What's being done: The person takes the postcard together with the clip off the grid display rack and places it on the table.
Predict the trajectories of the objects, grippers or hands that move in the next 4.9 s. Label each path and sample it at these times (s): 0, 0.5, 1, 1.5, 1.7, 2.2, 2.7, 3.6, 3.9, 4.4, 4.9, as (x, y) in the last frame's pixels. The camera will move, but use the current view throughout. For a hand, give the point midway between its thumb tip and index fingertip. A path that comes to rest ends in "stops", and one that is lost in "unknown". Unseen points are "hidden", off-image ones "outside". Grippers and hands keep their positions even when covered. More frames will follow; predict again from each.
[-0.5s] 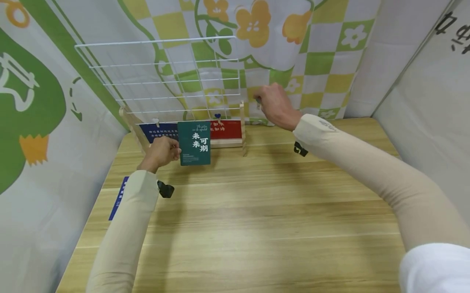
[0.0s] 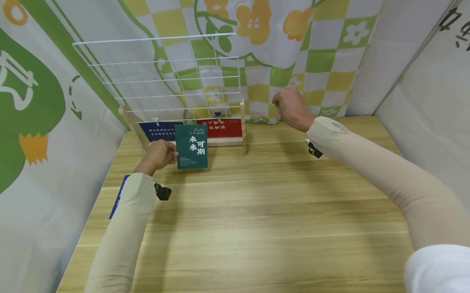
green postcard: (192, 146) (191, 150) (187, 156) (184, 160) (183, 162) (181, 167) (178, 172) (176, 178) (177, 181) (175, 185) (169, 192)
teal clip: (277, 104) (286, 109) (290, 115) (293, 122) (294, 124) (296, 129) (297, 133) (297, 141) stops
left hand: (172, 155) (170, 159) (167, 165) (164, 169) (164, 171) (161, 175) (159, 179) (156, 185) (156, 186) (155, 192) (150, 199)
right hand: (269, 103) (280, 109) (284, 117) (287, 122) (287, 123) (289, 127) (290, 130) (289, 136) (289, 137) (287, 139) (287, 140)

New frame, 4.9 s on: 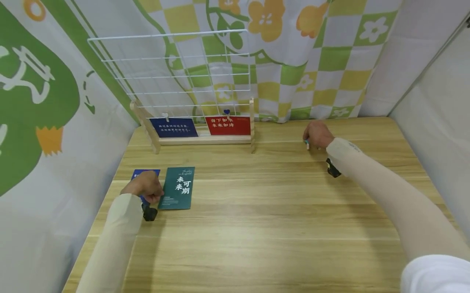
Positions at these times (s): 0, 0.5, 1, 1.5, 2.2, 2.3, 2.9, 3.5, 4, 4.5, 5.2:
navy postcard with two lines of text: (174, 128) (174, 128) (174, 128) (174, 128) (174, 128) (174, 128) (174, 128) (174, 128) (174, 128) (174, 128) (164, 126)
left hand: (158, 194) (155, 196) (153, 196) (153, 195) (151, 195) (150, 194) (151, 186) (158, 172) (162, 158) (162, 144) (158, 132)
right hand: (297, 140) (297, 139) (299, 140) (300, 141) (299, 133) (297, 133) (278, 143) (251, 162) (215, 156) (190, 138) (168, 130)

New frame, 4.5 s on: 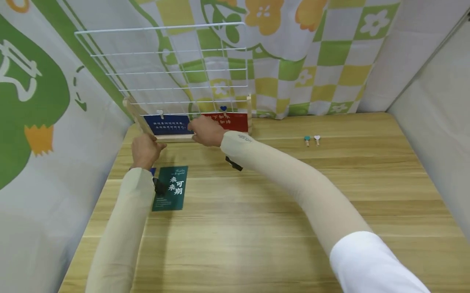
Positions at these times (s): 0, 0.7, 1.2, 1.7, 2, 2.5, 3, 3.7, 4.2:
navy postcard with two lines of text: (168, 125) (158, 124) (171, 124) (183, 121) (184, 122) (182, 123) (183, 122) stops
left hand: (157, 143) (153, 130) (149, 128) (146, 125) stops
right hand: (186, 136) (163, 127) (152, 122) (151, 117) (149, 114) (151, 115) (149, 118) (147, 116) (150, 114)

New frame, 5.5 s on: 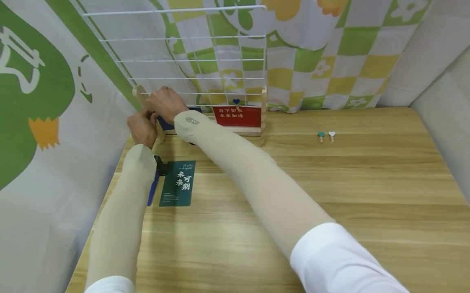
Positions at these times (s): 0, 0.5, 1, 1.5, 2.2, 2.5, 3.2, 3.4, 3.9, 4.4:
navy postcard with two lines of text: (170, 122) (173, 120) (173, 121) (175, 122) (177, 125) (182, 128) (190, 132) (194, 135) (200, 141) (206, 146)
white clip: hidden hidden hidden hidden hidden hidden (225, 106) (231, 109) (248, 115) (269, 125)
left hand: (152, 112) (149, 113) (147, 115) (147, 115) (148, 119) (153, 122) (161, 125) (163, 126) (169, 133) (176, 137)
right hand: (157, 104) (160, 103) (163, 105) (169, 103) (176, 101) (185, 101) (220, 106) (226, 106) (243, 111) (261, 122)

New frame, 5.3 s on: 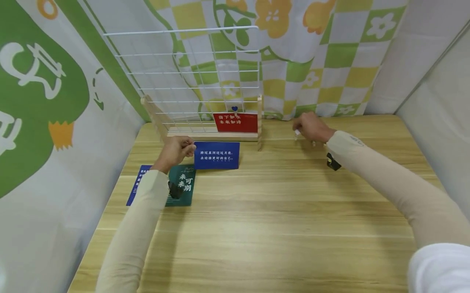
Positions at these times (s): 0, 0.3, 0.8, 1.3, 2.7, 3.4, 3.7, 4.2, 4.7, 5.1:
navy postcard with two lines of text: (217, 155) (219, 158) (221, 161) (222, 164) (223, 172) stops
left hand: (189, 148) (192, 149) (195, 152) (196, 156) (198, 164) (197, 164) (198, 165) (198, 165) (196, 162) (200, 156)
right hand: (288, 128) (290, 131) (291, 133) (291, 134) (291, 137) (291, 137) (291, 137) (292, 135) (281, 128) (264, 128)

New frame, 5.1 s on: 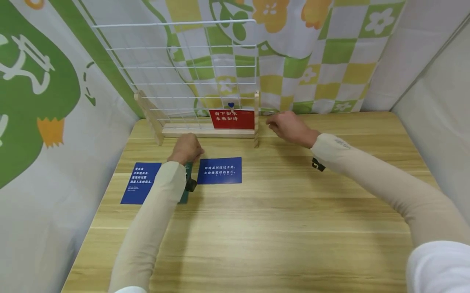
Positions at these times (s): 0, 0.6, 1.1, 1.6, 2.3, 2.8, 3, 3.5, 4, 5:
left hand: (196, 154) (203, 142) (205, 132) (207, 128) (208, 127) (208, 126) (209, 126) (209, 118) (209, 115) (208, 111)
right hand: (261, 125) (242, 122) (230, 115) (225, 111) (228, 111) (228, 108) stops

